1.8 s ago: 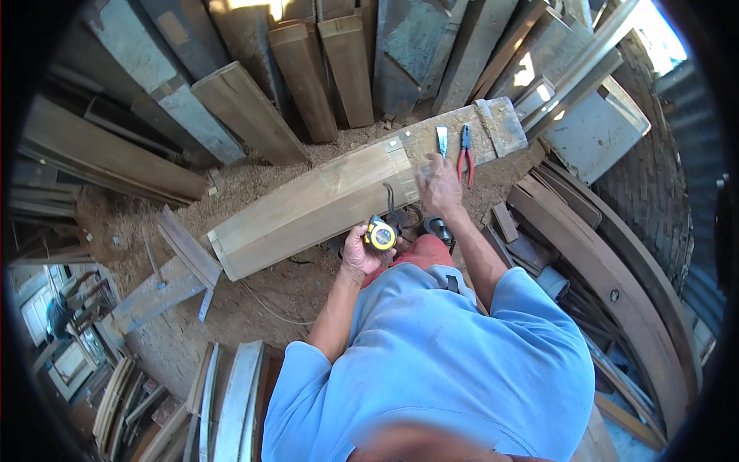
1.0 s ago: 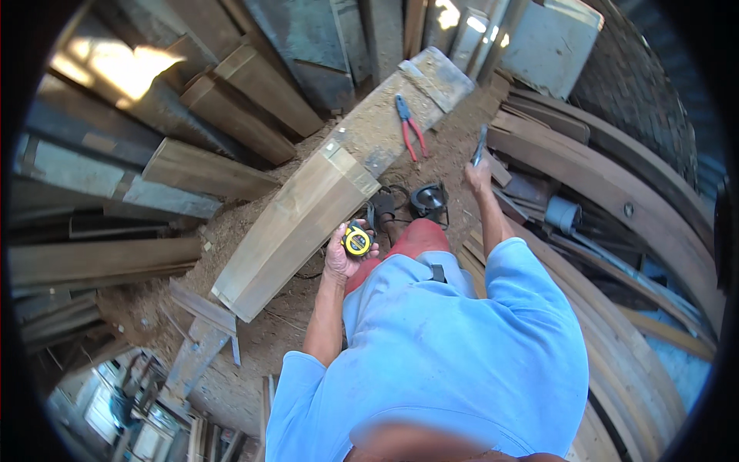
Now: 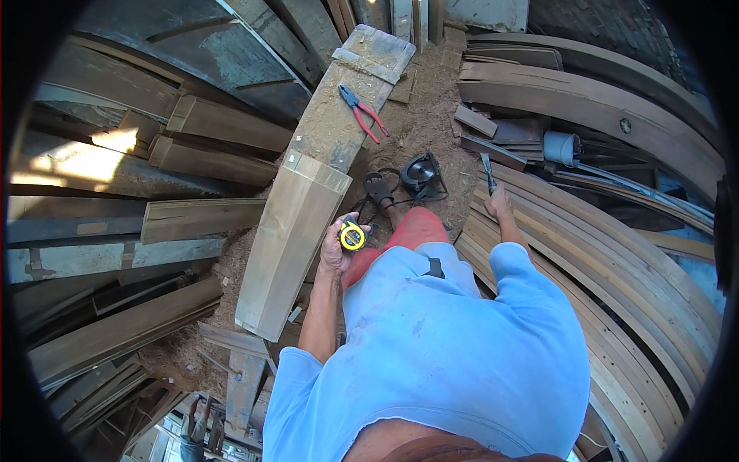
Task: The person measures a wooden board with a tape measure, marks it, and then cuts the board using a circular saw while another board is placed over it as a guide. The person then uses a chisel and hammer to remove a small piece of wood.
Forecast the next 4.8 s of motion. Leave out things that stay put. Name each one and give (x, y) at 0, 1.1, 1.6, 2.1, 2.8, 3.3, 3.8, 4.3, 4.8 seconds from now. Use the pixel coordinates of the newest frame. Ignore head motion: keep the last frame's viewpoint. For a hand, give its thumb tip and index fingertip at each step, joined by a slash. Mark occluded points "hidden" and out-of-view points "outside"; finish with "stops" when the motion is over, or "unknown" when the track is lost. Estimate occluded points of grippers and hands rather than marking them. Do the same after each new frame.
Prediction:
yellow tape measure: (351, 237) (341, 253) (330, 190) (351, 144) (350, 141) (341, 143) stops
steel chisel: (488, 174) (455, 192) stops
left hand: (338, 219)/(355, 213) (335, 257)/(337, 252) (271, 326)/(273, 326) (274, 318)/(271, 320) (276, 318)/(269, 330) (276, 302)/(274, 318) stops
right hand: (491, 198)/(497, 189) (339, 269)/(320, 245) (336, 197)/(319, 194) (352, 154)/(333, 149) (351, 148)/(330, 145) (350, 147)/(329, 145) (342, 148)/(323, 148) stops

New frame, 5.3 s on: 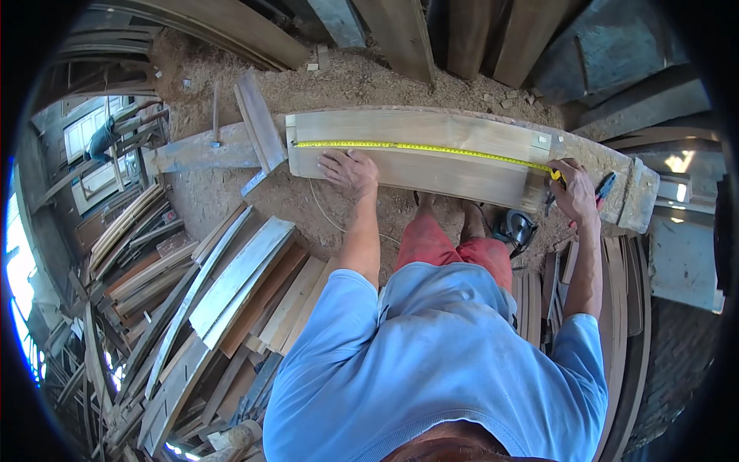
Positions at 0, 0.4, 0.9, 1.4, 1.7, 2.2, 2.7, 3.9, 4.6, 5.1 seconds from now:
yellow tape measure: (557, 174) (565, 172) (569, 174) (568, 177) (552, 213) (528, 230) (523, 267) (538, 209) (531, 214) (402, 207)
left hand: (351, 151)/(323, 152) (351, 149)/(325, 150) (345, 150)/(319, 151) (345, 150)/(319, 150) (350, 146)/(321, 146) (371, 181)/(373, 139) (350, 183)/(384, 158) (415, 120)/(399, 104) (397, 187)/(417, 147) (418, 196)/(425, 192)
right hand: (559, 184)/(554, 165) (561, 179)/(558, 162) (561, 182)/(555, 161) (556, 186)/(551, 164) (539, 215)/(543, 201) (530, 204)/(530, 203) (533, 236)/(531, 235) (535, 194)/(546, 190) (535, 202)/(548, 200) (410, 208)/(428, 172)

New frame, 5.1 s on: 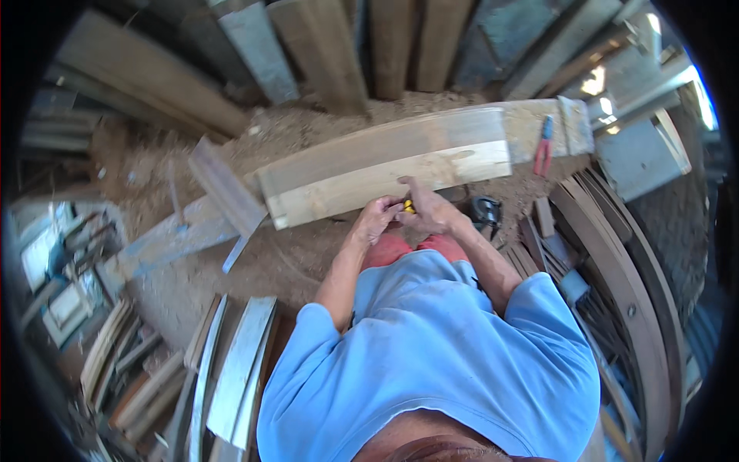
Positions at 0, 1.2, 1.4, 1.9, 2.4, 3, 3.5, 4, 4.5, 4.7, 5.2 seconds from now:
yellow tape measure: (408, 207) (513, 152) (511, 153) (500, 163) (570, 130) stops
reddish wooden guide board with fence: (227, 187) (227, 187) (227, 187) (227, 187) (227, 187) (227, 187) (229, 187) (229, 191) (222, 206) (229, 184) (293, 139)
left hand: (405, 205)/(407, 201) (269, 203)/(267, 205) (263, 206)/(262, 208) (263, 202)/(261, 204) (282, 198)/(269, 204) (268, 233)/(252, 234) (265, 228)/(248, 220) (268, 226)/(251, 224) (260, 233)/(252, 227) (257, 227)/(248, 224) (320, 181)/(308, 179)
right hand: (404, 215)/(407, 179) (511, 162)/(503, 143) (510, 162)/(502, 142) (498, 172)/(488, 155) (552, 118)/(563, 119) (516, 140)/(520, 134) outside outside outside outside (417, 191)/(416, 190)

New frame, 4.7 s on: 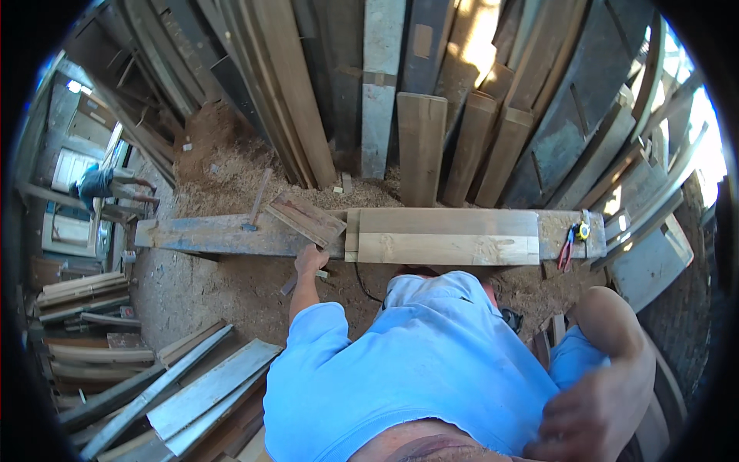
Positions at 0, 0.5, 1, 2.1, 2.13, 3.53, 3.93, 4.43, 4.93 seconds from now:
reddish wooden guide board with fence: (306, 218) (375, 199) (475, 230) (492, 218) stops
left hand: (311, 265)/(302, 262) (383, 240)/(371, 238) (444, 296)/(450, 276) (453, 282)/(476, 268) (453, 282)/(476, 268) (450, 281)/(475, 269) (451, 281)/(472, 269) (440, 285)/(450, 278) (436, 292)/(445, 285)
right hand: (570, 442)/(546, 441) (458, 256)/(456, 259) (470, 276)/(468, 275) (488, 269)/(484, 269) (488, 269)/(484, 269) (501, 269)/(500, 270) (502, 297)/(499, 299) (465, 330)/(469, 328) (466, 332)/(469, 327)

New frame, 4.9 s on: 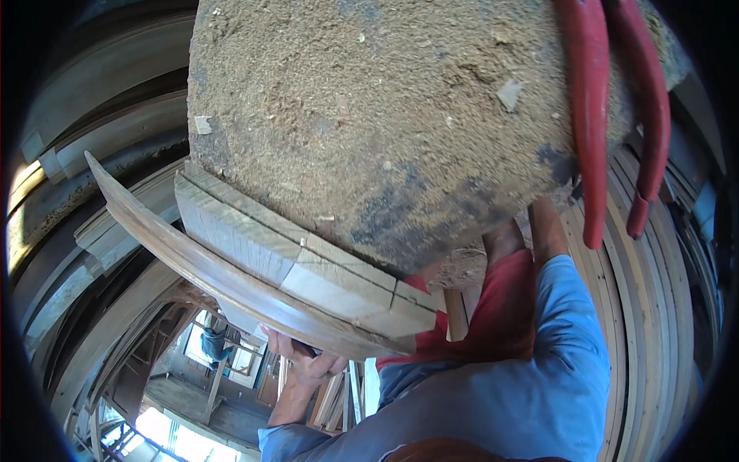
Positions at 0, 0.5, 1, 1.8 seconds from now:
teal circular saw: (553, 155) (563, 177) (528, 225) (493, 397)
left hand: (348, 350)/(345, 343) (360, 319)/(356, 311) (383, 296)/(373, 291) (362, 293)/(354, 284)
right hand: (512, 167)/(513, 153) (547, 189)/(550, 179) (518, 237)/(529, 223) (493, 413)/(507, 382)

